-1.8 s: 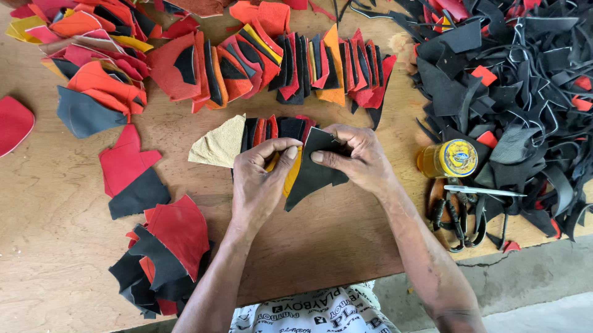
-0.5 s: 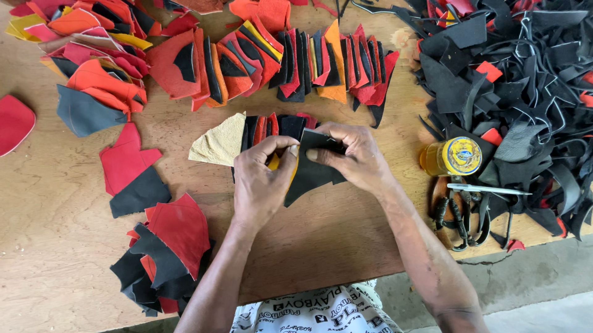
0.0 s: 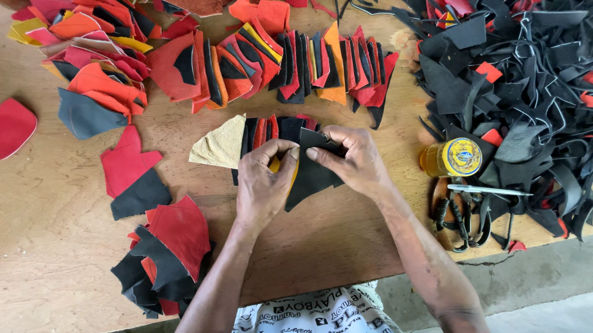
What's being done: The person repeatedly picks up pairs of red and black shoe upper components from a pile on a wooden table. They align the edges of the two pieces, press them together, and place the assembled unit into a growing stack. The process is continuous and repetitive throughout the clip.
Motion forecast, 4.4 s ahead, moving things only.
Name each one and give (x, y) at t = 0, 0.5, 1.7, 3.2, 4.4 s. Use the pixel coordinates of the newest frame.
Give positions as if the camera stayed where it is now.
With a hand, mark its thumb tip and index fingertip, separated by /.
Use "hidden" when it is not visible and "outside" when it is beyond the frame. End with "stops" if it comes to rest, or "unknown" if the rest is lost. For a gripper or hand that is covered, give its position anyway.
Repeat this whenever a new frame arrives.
yellow leather piece: (285, 171) (286, 167) (285, 159) (315, 196) (309, 195)
large black leather piece: (313, 169) (317, 168) (321, 153) (343, 189) (327, 201)
small red leather triangle: hidden hidden hidden (384, 140) (328, 169)
left hand: (296, 152)/(296, 152) (301, 160)/(302, 143) (297, 154)/(295, 145) (306, 195)/(318, 170) (302, 197)/(302, 185)
right hand: (308, 154)/(314, 151) (314, 162)/(316, 150) (316, 165)/(318, 142) (372, 148)/(383, 128) (323, 168)/(325, 161)

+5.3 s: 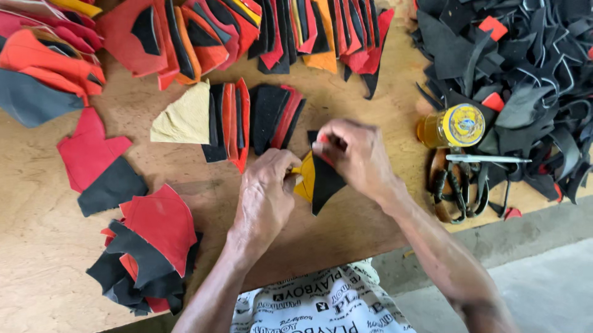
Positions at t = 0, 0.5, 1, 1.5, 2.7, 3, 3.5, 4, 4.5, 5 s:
yellow leather piece: (303, 177) (306, 180) (299, 151) (178, 167) (140, 205) stops
large black leather piece: (326, 180) (336, 172) (326, 190) (188, 221) (140, 251) stops
small red leather triangle: (325, 144) (362, 128) (357, 127) stops
leather stack with cream end piece: (232, 120) (232, 120) (232, 120) (197, 133) (205, 126) (218, 116) (238, 125) (248, 123) stops
left hand: (296, 176)/(295, 166) (299, 176)/(300, 164) (286, 191)/(298, 165) (339, 260)/(356, 237) (271, 197)/(273, 189) (259, 178)/(260, 169) (287, 158)/(254, 116) (286, 157)/(264, 113) (281, 148)/(263, 115) (282, 147)/(263, 115)
right hand: (323, 153)/(325, 147) (360, 134)/(354, 123) (324, 157)/(326, 144) (215, 194)/(218, 173) (207, 158)/(179, 132) (248, 158)/(218, 133) (320, 120)/(305, 98) (304, 128)/(300, 100) (298, 143)/(289, 113) (302, 147)/(302, 111)

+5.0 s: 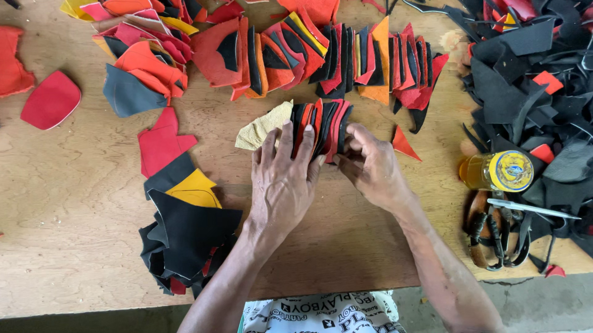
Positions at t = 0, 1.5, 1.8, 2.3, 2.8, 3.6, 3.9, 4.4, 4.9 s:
leather stack with cream end piece: (300, 129) (289, 122) stops
red rectangular leather piece: (337, 132) (308, 156) (309, 157) (293, 145) (300, 164) (292, 165) (288, 166) (292, 166) (293, 166)
small curved black leather piece: (345, 132) (320, 170) (324, 157) (376, 147) (346, 153) (331, 149) (324, 157) (319, 162) (320, 162)
left hand: (323, 157)/(310, 127) (302, 149)/(311, 128) (298, 154)/(301, 126) (287, 145)/(279, 124) (299, 151)/(298, 139) (299, 151)/(293, 133) (294, 145)/(292, 135) stops
right hand: (340, 161)/(345, 128) (342, 163)/(325, 145) (333, 172)/(319, 154) (365, 142)/(373, 120) (346, 142)/(348, 126) (330, 150)/(340, 127) (326, 157)/(334, 134) (322, 161)/(327, 138) (321, 161)/(326, 138)

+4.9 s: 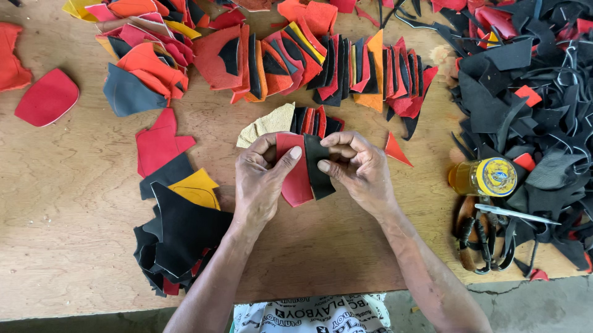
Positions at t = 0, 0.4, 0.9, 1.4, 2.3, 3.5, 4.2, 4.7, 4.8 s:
red rectangular leather piece: (294, 169) (294, 170) (295, 170) (305, 180) (305, 190) (308, 187) (310, 181) (301, 178) (301, 177)
small curved black leather piece: (319, 166) (319, 167) (320, 167) (331, 176) (337, 188) (337, 182) (335, 175) (331, 169) (330, 169)
left hand: (298, 150)/(296, 140) (298, 149)/(296, 139) (299, 151)/(297, 140) (309, 159)/(310, 149) (315, 168)/(316, 160) (313, 165)/(314, 152) (313, 161)/(311, 143) (305, 161)/(301, 138) (305, 161)/(300, 136)
right hand: (320, 165)/(326, 143) (319, 165)/(325, 142) (321, 162)/(327, 143) (321, 160)/(324, 144) (325, 162)/(326, 159) (328, 163)/(328, 151) (326, 166)/(327, 146) (331, 166)/(327, 155) (329, 164)/(326, 154)

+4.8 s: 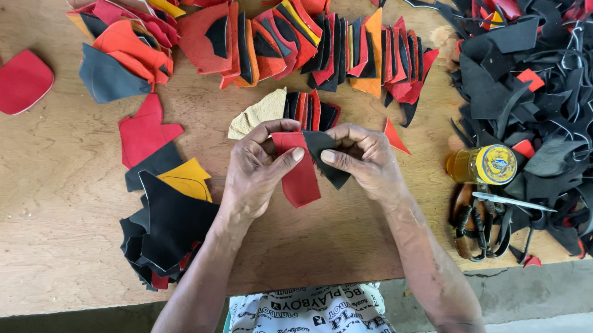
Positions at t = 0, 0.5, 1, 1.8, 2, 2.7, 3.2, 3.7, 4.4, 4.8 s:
red rectangular leather piece: (296, 168) (291, 170) (294, 164) (294, 165) (295, 165) (326, 149) (327, 155) (323, 162) stops
small curved black leather piece: (327, 159) (329, 161) (325, 157) (321, 161) (319, 163) (299, 137) (299, 150) (296, 161) stops
left hand: (301, 151)/(295, 125) (302, 154)/(299, 130) (300, 151)/(296, 125) (301, 149)/(300, 131) (300, 153)/(300, 131) (310, 156)/(303, 137) (309, 152)/(299, 127) (300, 145)/(302, 129) stops
right hand: (326, 154)/(323, 144) (325, 154)/(317, 148) (322, 150)/(321, 141) (314, 154)/(317, 146) (313, 154)/(319, 151) (331, 144)/(333, 125) (322, 149)/(323, 135) (316, 148)/(319, 133) (319, 145)/(318, 137) (320, 144)/(320, 136)

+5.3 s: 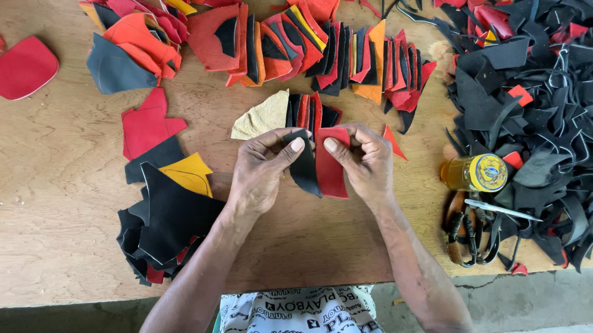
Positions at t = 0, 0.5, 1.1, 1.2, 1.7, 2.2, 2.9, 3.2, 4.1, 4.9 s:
red rectangular leather piece: (332, 163) (329, 165) (328, 165) (328, 165) (327, 165) (327, 167) (329, 169) (327, 170) (327, 183) (333, 169)
small curved black leather piece: (302, 164) (302, 164) (301, 165) (300, 165) (301, 166) (302, 168) (303, 170) (301, 170) (307, 183) (315, 170)
left hand: (301, 144)/(305, 133) (303, 144)/(308, 132) (303, 144)/(307, 132) (303, 143)/(308, 133) (305, 145)/(310, 136) (306, 147)/(310, 136) (310, 149)/(312, 139) (309, 146)/(309, 143) (314, 154)/(314, 145) (316, 157)/(318, 146)

